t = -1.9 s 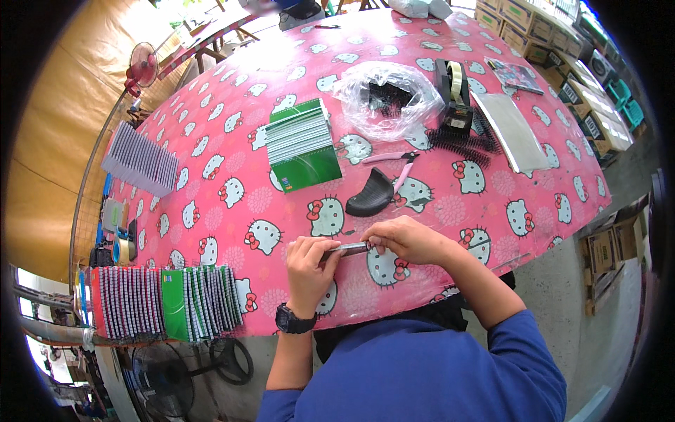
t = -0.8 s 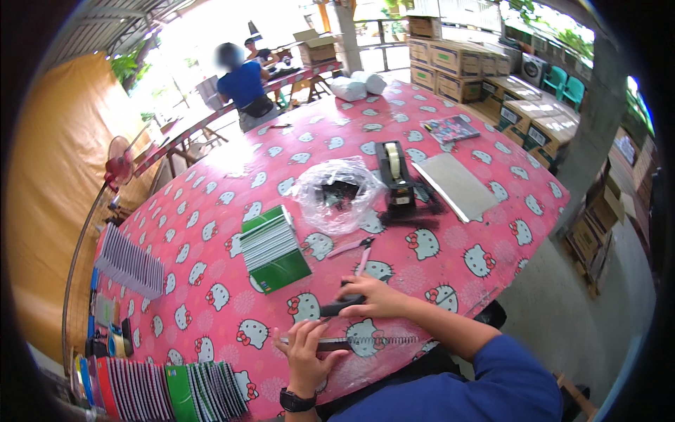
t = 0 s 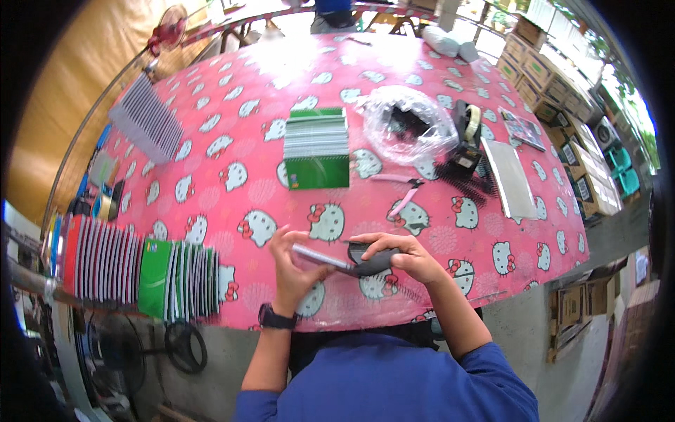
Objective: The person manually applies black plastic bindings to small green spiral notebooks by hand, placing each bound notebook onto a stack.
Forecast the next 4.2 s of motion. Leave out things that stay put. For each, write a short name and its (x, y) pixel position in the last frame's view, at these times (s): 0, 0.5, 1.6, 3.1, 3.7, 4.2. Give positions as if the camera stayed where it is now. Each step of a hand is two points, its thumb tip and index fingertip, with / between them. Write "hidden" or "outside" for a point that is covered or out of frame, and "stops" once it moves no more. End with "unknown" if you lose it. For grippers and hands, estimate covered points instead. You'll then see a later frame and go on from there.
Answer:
black rubber pad: (371, 261) (367, 262) (372, 269) (377, 214) stops
small green notebook: (325, 261) (331, 264) (335, 267) (342, 261) (348, 270) (334, 272)
black plastic spiral coil: (390, 284) (393, 276) (392, 289) (344, 251) (355, 261) (338, 262)
left hand: (337, 263)/(308, 238) (334, 269)/(315, 253) (337, 271)/(323, 254) (328, 255)/(332, 240) (334, 262)/(333, 252) (328, 265)/(327, 256)
right hand: (377, 266)/(366, 255) (380, 254)/(362, 252) (390, 270)/(378, 258) (343, 268)/(341, 247) (351, 263)/(347, 241) (340, 272)/(342, 252)

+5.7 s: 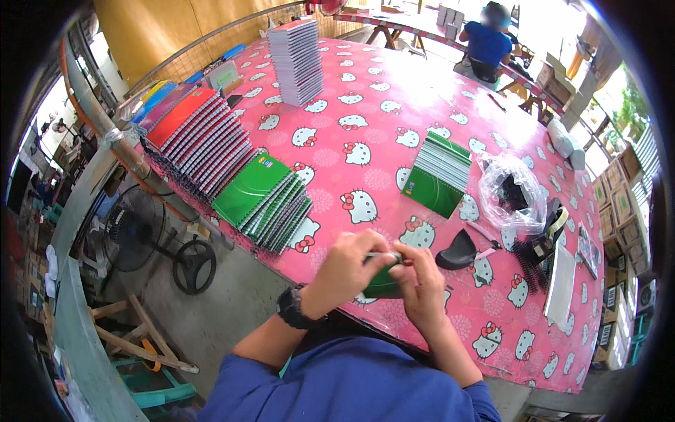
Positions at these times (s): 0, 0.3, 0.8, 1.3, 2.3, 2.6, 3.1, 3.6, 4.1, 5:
black rubber pad: (458, 252) (452, 252) (458, 254) (458, 254) (458, 254) (458, 254) (458, 254) (458, 254) (445, 253) (448, 296)
small green notebook: (384, 276) (242, 184) stops
small green notebook: (432, 193) (432, 193) (438, 196) (428, 212) (409, 268) (408, 272) (410, 272) (402, 271) (402, 265) (417, 283)
black plastic spiral coil: hidden hidden hidden hidden (480, 272) (458, 290) (448, 294) (435, 305) (448, 313) (451, 318)
left hand: (383, 250)/(373, 245) (200, 196)/(189, 194) (429, 193)/(439, 184) (421, 205)/(428, 199) (416, 272)/(424, 265) (419, 277)/(425, 270) (419, 277)/(425, 270) (429, 288)/(440, 278) (426, 294)/(430, 285) (425, 293)/(426, 278)
right hand: (398, 265)/(404, 247) (448, 264)/(464, 234) (483, 259)/(485, 253) (505, 273)/(516, 265) (484, 279)/(484, 265) (452, 290)/(454, 282) (449, 285)/(443, 285) (435, 291)/(436, 288) (429, 269)/(445, 238) (461, 304)/(449, 289)

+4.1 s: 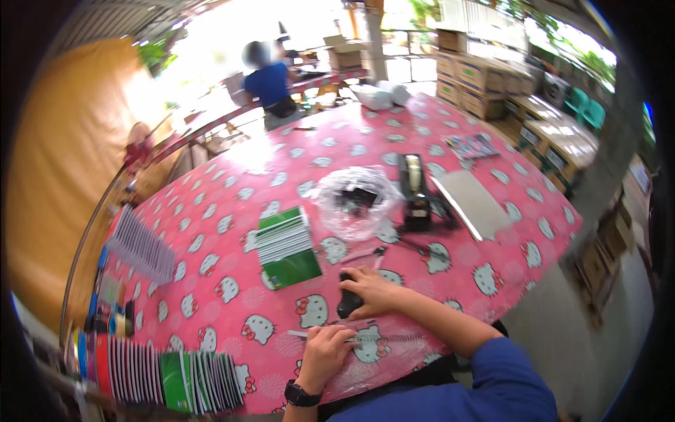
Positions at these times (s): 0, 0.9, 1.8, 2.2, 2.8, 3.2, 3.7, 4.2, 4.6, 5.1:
black rubber pad: (349, 296) (370, 334) (351, 334) (341, 322) (350, 291) stops
small green notebook: (325, 338) (340, 342) (332, 338) (338, 341) (329, 336) (332, 342) (325, 350) (317, 363) (306, 374) (291, 381)
black plastic spiral coil: (388, 339) (390, 343) (355, 340) (342, 334) (331, 325) (327, 327) (322, 336) (314, 341) hidden hidden
left hand: (356, 344)/(352, 336) (358, 342)/(346, 334) (324, 335)/(315, 320) (321, 335)/(316, 320) (319, 330)/(319, 316) (319, 331)/(318, 323) (310, 337)/(308, 333) (307, 344)/(305, 340) (305, 355)/(301, 350) (287, 363)/(286, 356)
right hand: (350, 319)/(339, 286) (382, 332)/(368, 327) (354, 332)/(342, 323) (341, 328)/(334, 318) (333, 332)/(324, 307) (332, 332)/(325, 320) (324, 338)/(318, 327) (314, 350)/(315, 336) (308, 358)/(314, 347) (299, 358)/(298, 347)

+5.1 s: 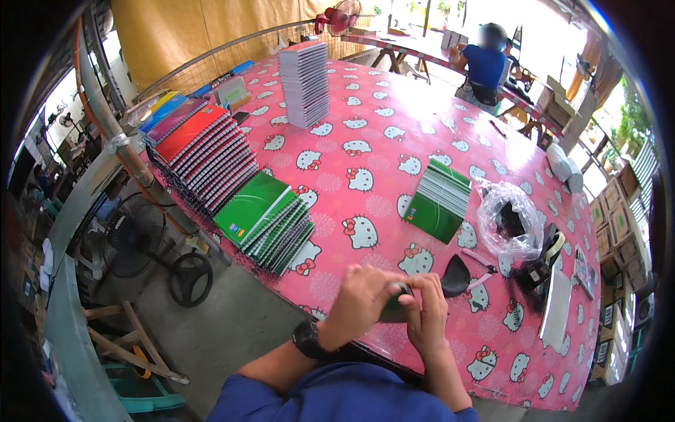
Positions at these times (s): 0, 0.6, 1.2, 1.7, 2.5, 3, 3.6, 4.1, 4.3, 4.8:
black rubber pad: (456, 276) (456, 276) (456, 276) (456, 276) (456, 276) (456, 276) (445, 280) (440, 321) (441, 313) (424, 305)
small green notebook: (394, 304) (269, 203) stops
small green notebook: (432, 218) (432, 218) (433, 218) (419, 289) (420, 289) (409, 286) (402, 291) stops
black plastic spiral coil: hidden hidden hidden (519, 282) (451, 303) (450, 313) (445, 333) (440, 336) (433, 327) (410, 302)
left hand: (389, 284)/(394, 278) (325, 156)/(333, 152) (434, 210)/(440, 202) (419, 286)/(425, 281) (418, 288)/(429, 287) (429, 306)/(434, 296) (421, 313)/(426, 300) (409, 310)/(419, 297) (408, 311)/(428, 282) (407, 310)/(426, 262)
right hand: (405, 290)/(412, 280) (469, 297)/(472, 292) (498, 297)/(499, 293) (511, 288)/(515, 284) (448, 307)/(448, 298) (444, 301)/(446, 284) (434, 296)/(447, 272) (440, 325)/(436, 311) (442, 320)/(436, 306) (429, 314)/(427, 299)

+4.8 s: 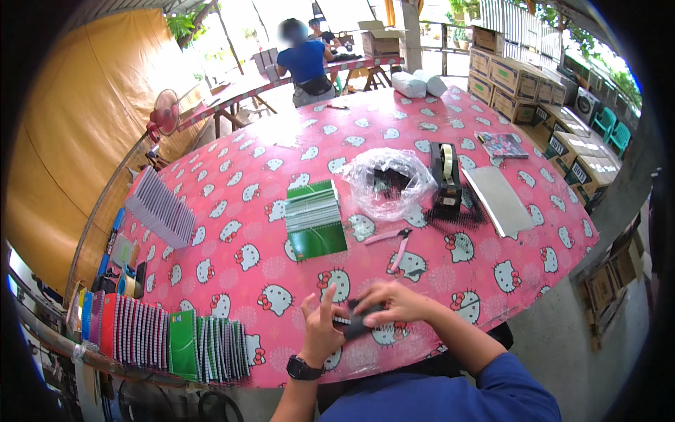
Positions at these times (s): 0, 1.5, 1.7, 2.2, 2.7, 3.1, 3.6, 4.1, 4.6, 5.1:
black rubber pad: (360, 319) (361, 278) stops
small green notebook: (339, 321) (348, 318) (344, 321) (316, 329) (181, 343) stops
small green notebook: (319, 241) (319, 241) (319, 241) (319, 241) (319, 241) (323, 239) (324, 260) (344, 318) stops
black plastic spiral coil: (350, 323) (351, 306) (353, 312) (323, 321) hidden hidden hidden hidden hidden hidden
black plastic spiral coil: hidden hidden hidden hidden hidden hidden hidden (419, 228) (381, 302) (380, 309)
left hand: (358, 327)/(333, 286) (344, 314)/(338, 304) (342, 320)/(335, 311) (314, 329)/(304, 321) (169, 360)/(159, 361) (320, 236)/(319, 225) (311, 263)/(309, 255) (345, 317)/(345, 309) (345, 319)/(346, 311) (357, 318)/(352, 305)
right hand: (371, 321)/(363, 309) (345, 315)/(346, 300) (342, 320)/(344, 307) (326, 334)/(316, 312) (385, 289)/(378, 273) (397, 279)/(389, 273) (443, 232)/(445, 225) (427, 247)/(416, 235) (384, 307)/(376, 301) (379, 311)/(370, 299)

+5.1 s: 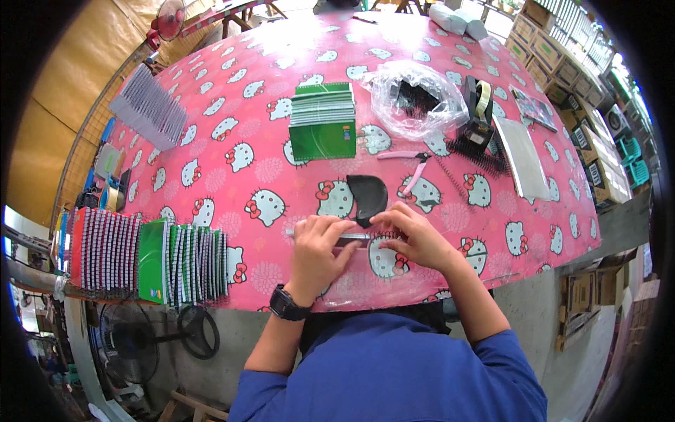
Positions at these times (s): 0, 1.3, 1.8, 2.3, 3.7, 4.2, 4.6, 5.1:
black rubber pad: (368, 197) (373, 255) (361, 235) (346, 228) (370, 186) stops
small green notebook: (335, 238) (333, 253) (333, 248) (328, 247) (335, 242) (313, 262) (151, 266) (151, 266)
black plastic spiral coil: (384, 235) (368, 264) (342, 256) (334, 251) (343, 228) hidden hidden hidden
left hand: (357, 241)/(354, 225) (343, 256)/(337, 246) (341, 255)/(326, 214) (303, 240)/(300, 223) (329, 231)/(327, 220) (299, 237)/(292, 236) (153, 200)/(153, 205) (324, 135)/(330, 125)
right hand: (383, 237)/(375, 222) (377, 258)/(368, 242) (368, 249)/(357, 235) (350, 242)/(342, 228) (332, 236)/(338, 217) (319, 246)/(316, 223) (359, 226)/(354, 198) (371, 207)/(369, 202)

